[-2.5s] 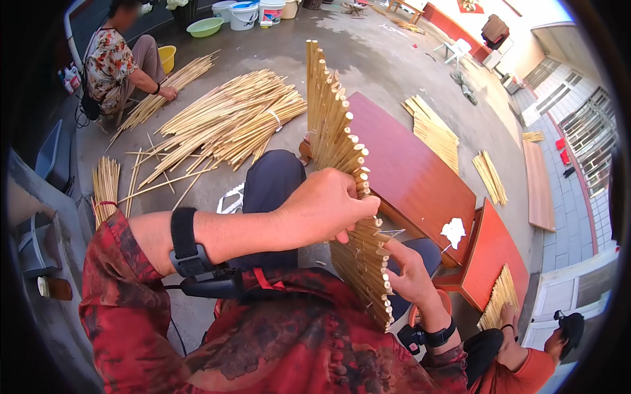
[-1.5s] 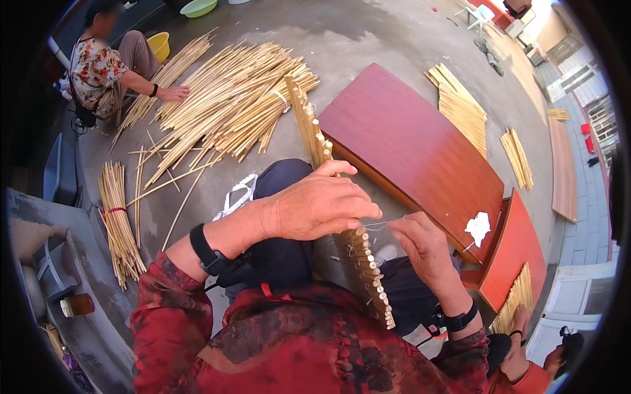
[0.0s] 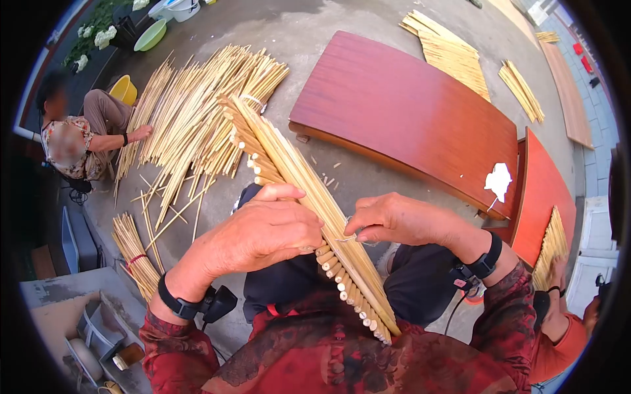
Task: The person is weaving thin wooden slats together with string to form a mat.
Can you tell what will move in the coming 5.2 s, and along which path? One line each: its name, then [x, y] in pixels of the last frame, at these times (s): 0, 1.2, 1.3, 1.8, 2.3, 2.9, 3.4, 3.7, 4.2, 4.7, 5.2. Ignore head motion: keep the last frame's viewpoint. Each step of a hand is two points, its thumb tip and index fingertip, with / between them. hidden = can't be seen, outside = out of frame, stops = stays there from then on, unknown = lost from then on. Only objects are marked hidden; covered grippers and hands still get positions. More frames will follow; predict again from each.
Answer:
woven wooden slat mat: [315, 212] [289, 221] [287, 221] [283, 215] [284, 214] [284, 213] [283, 213] [277, 210] [270, 219] [268, 215] [269, 209]
needle with thin string: [348, 234] [303, 247] [302, 248] [305, 247] [307, 245] [306, 242] [305, 242] [307, 248] [313, 239] [313, 233] [311, 228]
left hand: [304, 254]/[311, 249] [268, 264]/[270, 263] [267, 263]/[269, 263] [272, 263]/[271, 262] unknown
right hand: [364, 235]/[356, 229] [321, 247]/[312, 250] [321, 247]/[311, 248] [323, 248]/[315, 247] [323, 247]/[316, 248] [326, 245]/[320, 249] [328, 248]/[326, 250] [324, 249]/[321, 248] [333, 241]/[329, 236] [346, 237]/[335, 235] [343, 234]/[339, 231]

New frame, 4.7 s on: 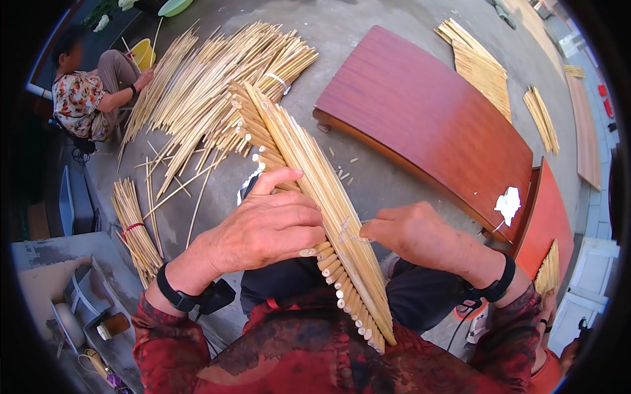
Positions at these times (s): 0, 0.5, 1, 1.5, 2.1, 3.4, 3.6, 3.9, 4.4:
woven wooden slat mat: [317, 209] [320, 203] [323, 196] [306, 211] [293, 209] [285, 209] [285, 210] [286, 209] [300, 202]
left hand: [311, 248]/[320, 238] [314, 241]/[320, 236] [320, 237]/[322, 232] [347, 236]/[342, 222] [337, 237]/[333, 225] [333, 238]/[319, 227] [332, 235]/[318, 228] [331, 235]/[319, 226] [346, 227]/[344, 214]
right hand: [385, 242]/[375, 238] [382, 238]/[380, 235] [388, 235]/[381, 229] [394, 224]/[385, 218] [389, 221]/[381, 217] [380, 224]/[373, 219] [380, 225]/[371, 219] [375, 226]/[365, 219] [384, 222]/[374, 212]

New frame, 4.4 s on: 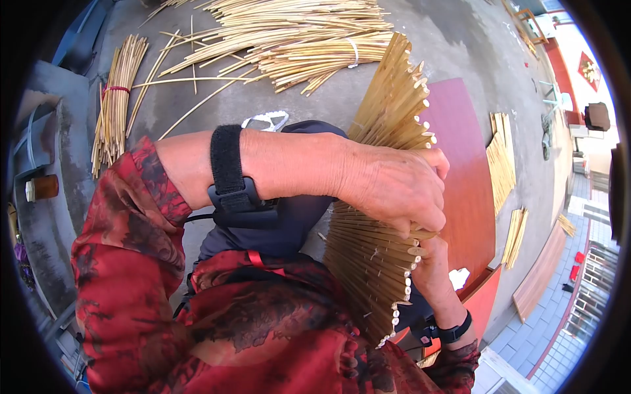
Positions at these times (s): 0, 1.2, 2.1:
woven wooden slat mat: [382, 192] [393, 192] [447, 233]
left hand: [413, 238]/[417, 227] [412, 241]/[412, 227] [458, 225]/[471, 206]
right hand: [404, 243]/[403, 231] [397, 239]/[402, 230] [469, 372]/[469, 367]

